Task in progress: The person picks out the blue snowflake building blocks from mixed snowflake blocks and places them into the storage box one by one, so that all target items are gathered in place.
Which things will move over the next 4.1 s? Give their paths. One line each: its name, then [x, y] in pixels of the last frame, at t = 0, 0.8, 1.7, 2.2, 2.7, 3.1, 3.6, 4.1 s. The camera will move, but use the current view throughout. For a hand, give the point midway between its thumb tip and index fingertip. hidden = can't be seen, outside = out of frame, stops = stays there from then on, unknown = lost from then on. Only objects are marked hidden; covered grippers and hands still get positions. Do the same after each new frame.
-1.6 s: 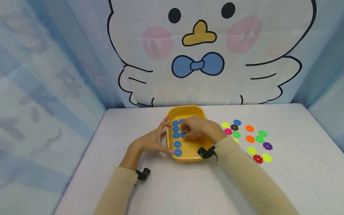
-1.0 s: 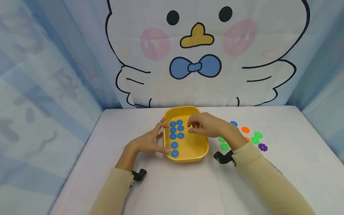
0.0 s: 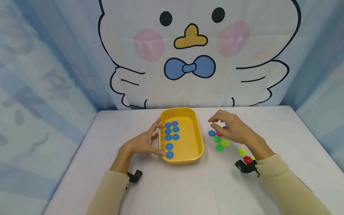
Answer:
blue snowflake block: [212, 133] [212, 133] [212, 133] [211, 132] [211, 134] [210, 132] [210, 127] [203, 116]
right hand: [211, 125] [219, 126] [212, 132] [210, 132] [209, 135] [207, 133] [208, 129] [201, 119]

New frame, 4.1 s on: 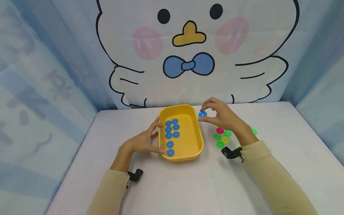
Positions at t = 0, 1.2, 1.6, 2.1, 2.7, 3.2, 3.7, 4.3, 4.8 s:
blue snowflake block: [203, 114] [178, 124] [176, 130] [177, 137] [177, 141] stops
right hand: [200, 117] [177, 126] [174, 133] [175, 140] [175, 144] [175, 144] [173, 137] [183, 127] [199, 119]

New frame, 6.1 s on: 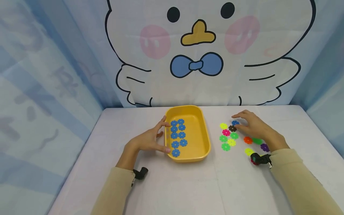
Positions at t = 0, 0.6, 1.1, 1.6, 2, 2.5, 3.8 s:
blue snowflake block: [235, 123] [235, 123] [236, 124] [238, 124] [239, 125] [236, 125] [211, 124]
right hand: [233, 122] [235, 123] [236, 123] [235, 124] [237, 127] [234, 127] [209, 125]

